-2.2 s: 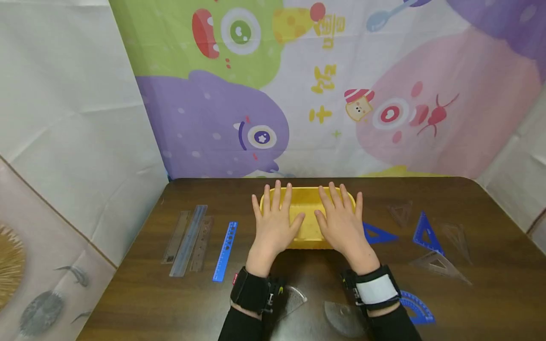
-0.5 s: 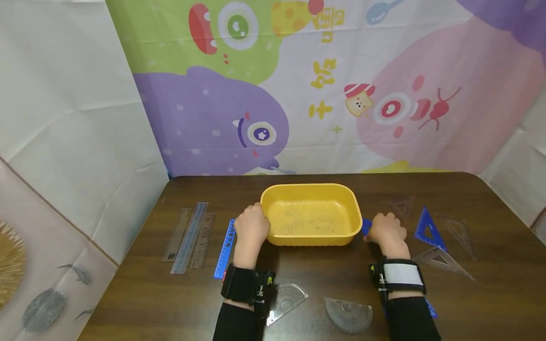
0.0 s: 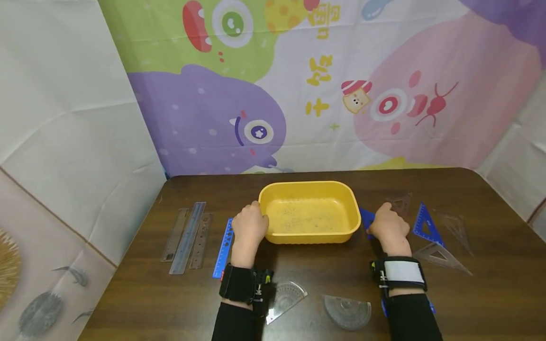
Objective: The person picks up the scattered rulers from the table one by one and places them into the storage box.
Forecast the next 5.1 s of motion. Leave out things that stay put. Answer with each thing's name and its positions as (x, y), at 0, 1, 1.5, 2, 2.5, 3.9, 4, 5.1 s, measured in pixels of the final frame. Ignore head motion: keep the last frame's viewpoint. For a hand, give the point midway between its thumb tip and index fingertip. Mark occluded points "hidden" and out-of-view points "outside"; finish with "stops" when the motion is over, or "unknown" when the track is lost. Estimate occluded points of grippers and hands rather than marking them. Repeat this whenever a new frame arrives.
short blue triangle ruler: (369, 221) (375, 191) (343, 195) (333, 215) (332, 219) (321, 224) stops
right hand: (369, 219) (374, 186) (347, 190) (334, 203) (331, 208) (341, 201) (351, 199) (414, 217)

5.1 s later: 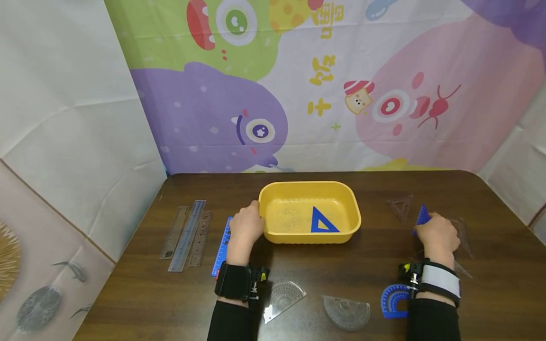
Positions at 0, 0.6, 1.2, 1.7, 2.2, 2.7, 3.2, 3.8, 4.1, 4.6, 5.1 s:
long blue triangle ruler: (423, 219) (423, 220) (422, 221) (416, 220) (414, 219) (414, 220) (417, 217) (399, 190) (387, 188) (359, 190) (343, 201)
right hand: (414, 218) (410, 229) (414, 228) (409, 225) (410, 225) (412, 225) (416, 214) (399, 186) (391, 184) (365, 187) (350, 196)

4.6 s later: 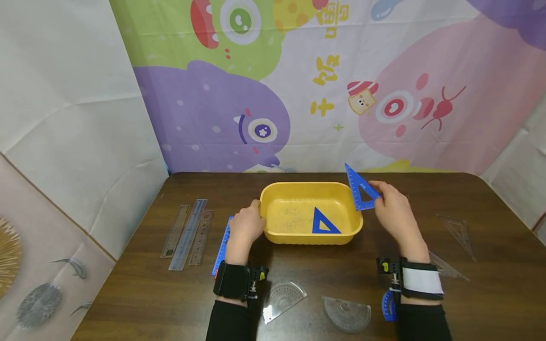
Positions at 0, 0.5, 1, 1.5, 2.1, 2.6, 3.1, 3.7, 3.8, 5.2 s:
long blue triangle ruler: (362, 191) (345, 202) (336, 219) (331, 220) (320, 222) stops
small clear triangle ruler: (401, 206) (401, 206) (401, 206) (401, 206) (401, 206) (401, 206) (401, 206) (398, 218) (398, 219) (343, 189)
right hand: (368, 188) (352, 197) (342, 206) (342, 208) (348, 204) (386, 204) (382, 216) (387, 232) (387, 232) (336, 198)

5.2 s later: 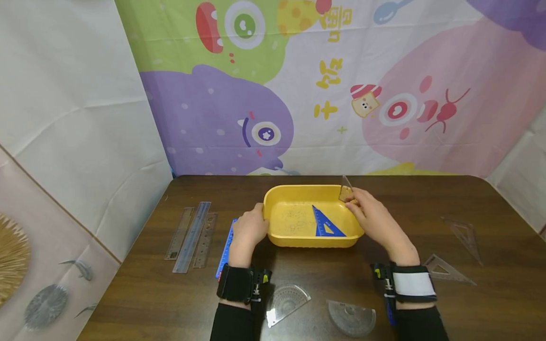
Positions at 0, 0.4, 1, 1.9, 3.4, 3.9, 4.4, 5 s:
small clear triangle ruler: (346, 191) (314, 209) (315, 221) stops
long clear triangle ruler: (465, 236) (465, 236) (465, 236) (465, 236) hidden hidden hidden (425, 201)
right hand: (339, 201) (316, 214) (318, 222) (378, 189) unknown

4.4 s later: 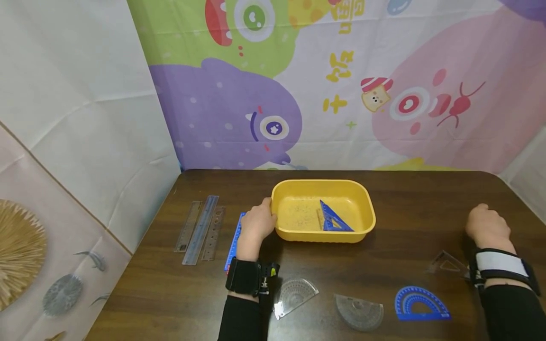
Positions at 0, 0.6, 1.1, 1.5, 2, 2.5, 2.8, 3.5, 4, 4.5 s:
long clear triangle ruler: hidden (437, 197) (382, 200) (355, 214) (344, 217) (326, 221) stops
right hand: (469, 214) (432, 197) (371, 196) (336, 213) (330, 219) (332, 220) (348, 212) (412, 226) (418, 247) (419, 253)

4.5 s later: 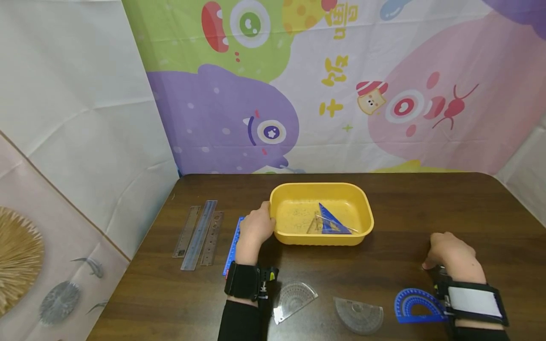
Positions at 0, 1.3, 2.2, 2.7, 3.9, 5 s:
clear grayish triangle ruler: (439, 267) (433, 254) (413, 215) (379, 207) (341, 222) (341, 224)
right hand: (417, 254) (424, 246) (404, 209) (377, 204) (339, 228) (386, 251)

